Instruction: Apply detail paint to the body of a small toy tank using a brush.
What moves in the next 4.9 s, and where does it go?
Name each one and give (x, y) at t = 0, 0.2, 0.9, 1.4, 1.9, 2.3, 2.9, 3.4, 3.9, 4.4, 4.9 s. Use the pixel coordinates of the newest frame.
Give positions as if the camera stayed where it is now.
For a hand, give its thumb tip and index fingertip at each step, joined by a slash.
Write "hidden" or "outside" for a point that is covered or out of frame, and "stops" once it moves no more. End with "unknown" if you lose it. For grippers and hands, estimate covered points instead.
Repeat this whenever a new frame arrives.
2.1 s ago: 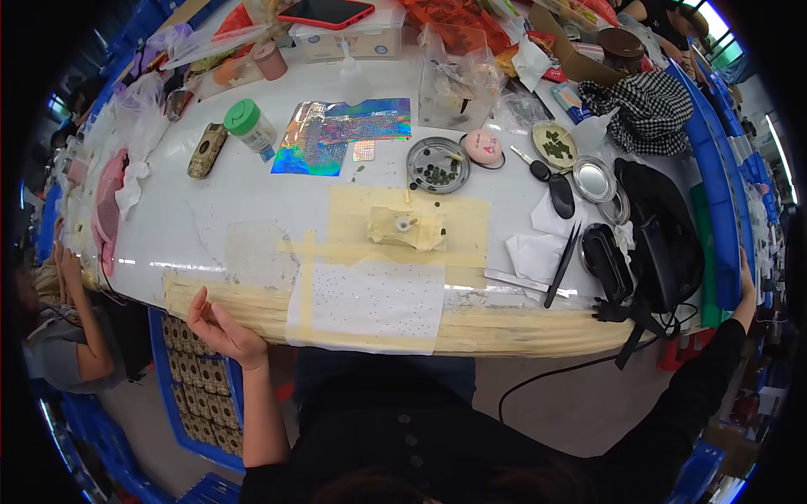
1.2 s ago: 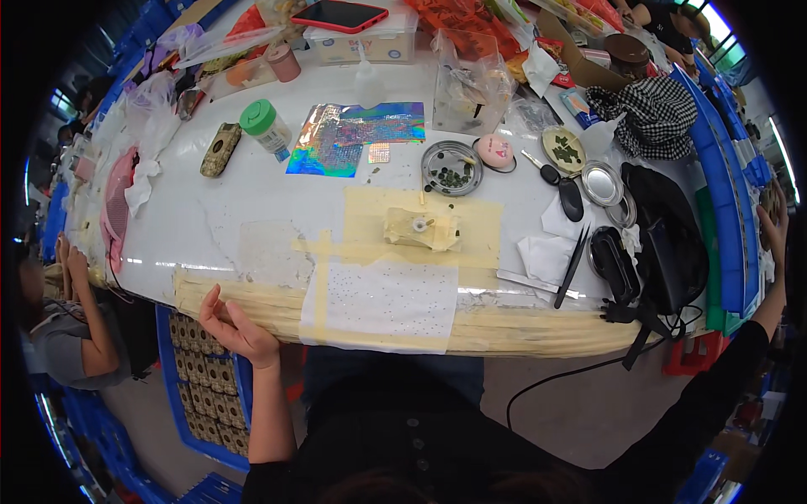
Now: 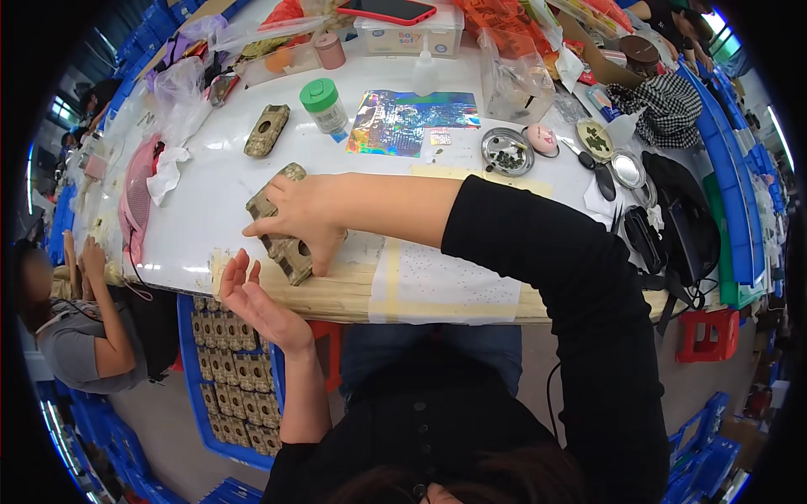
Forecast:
camouflage toy tank hull: (298, 256) (295, 257) (310, 232) stops
camouflage toy tank hull: (275, 234) (275, 233) (284, 210) stops
left hand: (245, 285)/(233, 260) (247, 272)/(236, 246) (333, 250)/(285, 213) (323, 240)/(276, 208) (323, 244)/(275, 212) (318, 241)/(272, 213) (323, 244)/(272, 213) (323, 243)/(272, 213) (323, 244)/(270, 213) (321, 244)/(269, 214) (301, 262)/(267, 246)
right hand: (324, 269)/(253, 230) (323, 273)/(253, 228) (529, 273)/(533, 236) (645, 179)/(624, 173) (728, 232)/(696, 203) (728, 235)/(697, 207) (727, 231)/(696, 207) (726, 227)/(695, 204) (726, 226)/(694, 203) (725, 222)/(693, 198) (724, 214)/(692, 193)

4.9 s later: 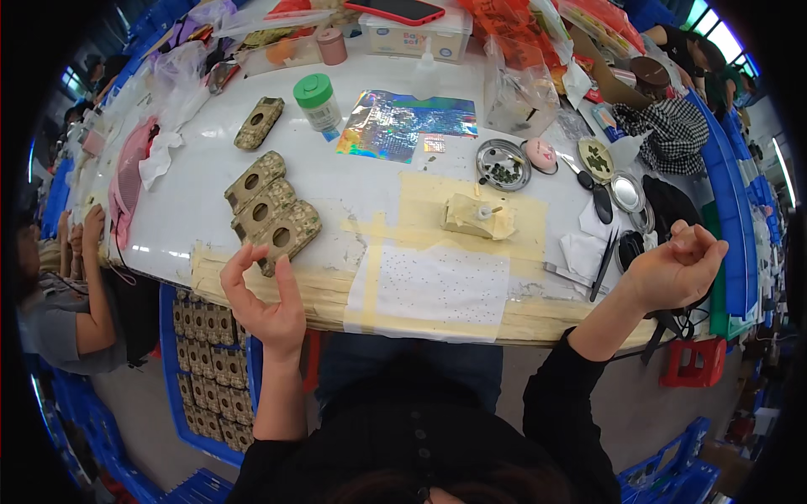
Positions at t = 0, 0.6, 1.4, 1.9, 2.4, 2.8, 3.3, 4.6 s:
left hand: (281, 262)/(246, 243) (257, 272)/(282, 274) (504, 455)/outside (330, 335)/(338, 344) (290, 254)/(299, 247) (287, 255)/(296, 249) (289, 251)/(297, 246) (355, 309)/(351, 295)
right hand: (725, 251)/(695, 226) (726, 254)/(699, 227) (723, 228)/(702, 201) (732, 281)/(709, 262) (724, 291)/(689, 266) (718, 289)/(685, 260) (715, 291)/(683, 261) (710, 273)/(674, 252)

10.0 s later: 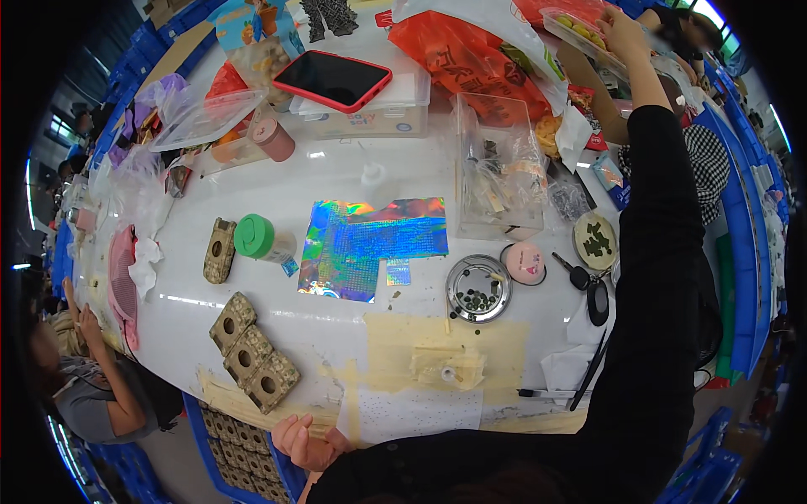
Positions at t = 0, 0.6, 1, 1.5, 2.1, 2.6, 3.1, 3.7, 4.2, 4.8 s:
left hand: (326, 430)/(301, 428) (323, 425)/(301, 424) (324, 424)/(300, 425) (318, 422)/(293, 422) (596, 6)/(584, 4) (562, 56)/(576, 38) (567, 43)/(573, 31) (567, 48)/(574, 33) (568, 42)/(570, 35) (575, 40)/(573, 40)
right hand: (602, 24)/(605, 13) (613, 29)/(619, 29) (614, 33)/(621, 33) (613, 28)/(620, 31) (610, 29)/(617, 33) (614, 34)/(623, 34) (609, 35)/(610, 33) (611, 37)/(617, 34) (616, 39)/(620, 25) (612, 41)/(617, 40)

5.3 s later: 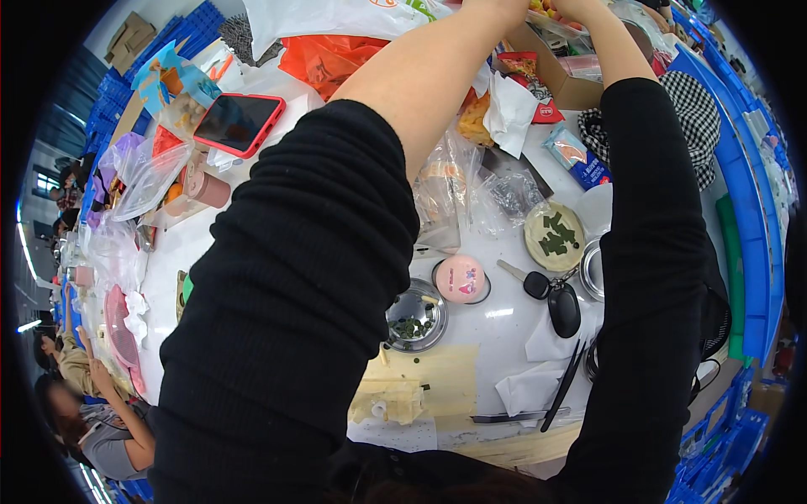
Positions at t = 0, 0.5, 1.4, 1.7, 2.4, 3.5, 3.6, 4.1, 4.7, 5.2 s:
left hand: (514, 3)/(513, 7) (513, 3)/(511, 6) (299, 218)/(374, 24) outside outside (322, 380)/(311, 372) (324, 386)/(312, 378) (339, 419)/(327, 406) (261, 443)/(241, 431) (260, 424)/(246, 419)

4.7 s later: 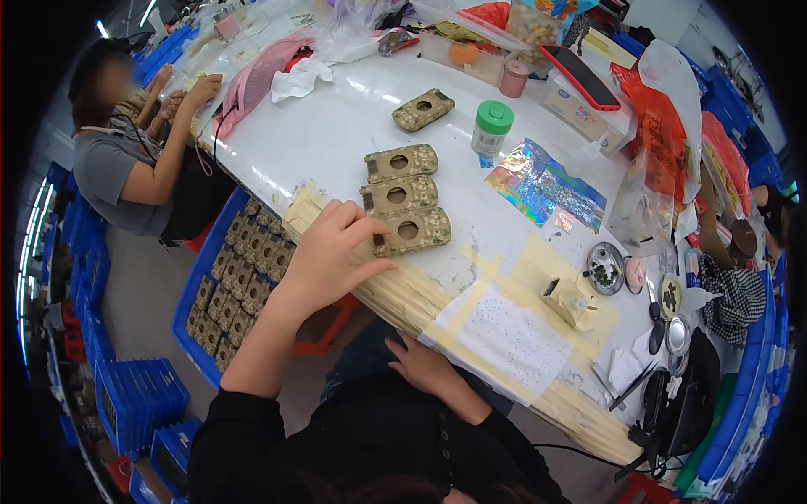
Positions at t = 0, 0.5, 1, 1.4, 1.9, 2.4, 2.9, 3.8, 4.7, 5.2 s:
camouflage toy tank hull: (414, 231) (417, 231) (428, 267) (454, 317) (398, 252) (448, 248) (463, 258) (485, 281) (498, 287) (509, 310)
black tweezers: (634, 384) (634, 384) (634, 384) (634, 384) (628, 389) (656, 402) (674, 429) (617, 350) (602, 339) (598, 378)
thin wooden applicator stick: hidden hidden hidden (593, 309) (593, 309) (593, 309) (593, 309) (593, 309) (591, 309) (575, 347)
left hand: (386, 272)/(384, 243) (399, 256)/(399, 238) (358, 259)/(438, 259) (418, 278)/(482, 259) (361, 240)/(440, 212) (417, 226)/(479, 235) (428, 232)/(482, 236) (458, 251)/(511, 258) (467, 256)/(515, 266) (482, 277)/(521, 280)
right hand: (391, 362)/(391, 339) (408, 412)/(394, 387) (488, 377)/(500, 349) (460, 351)/(475, 330) (634, 401)/(640, 376) (655, 391)/(660, 383) (687, 410)/(686, 401) (611, 325)/(616, 319) (594, 312)/(600, 310) (576, 344)/(588, 338)

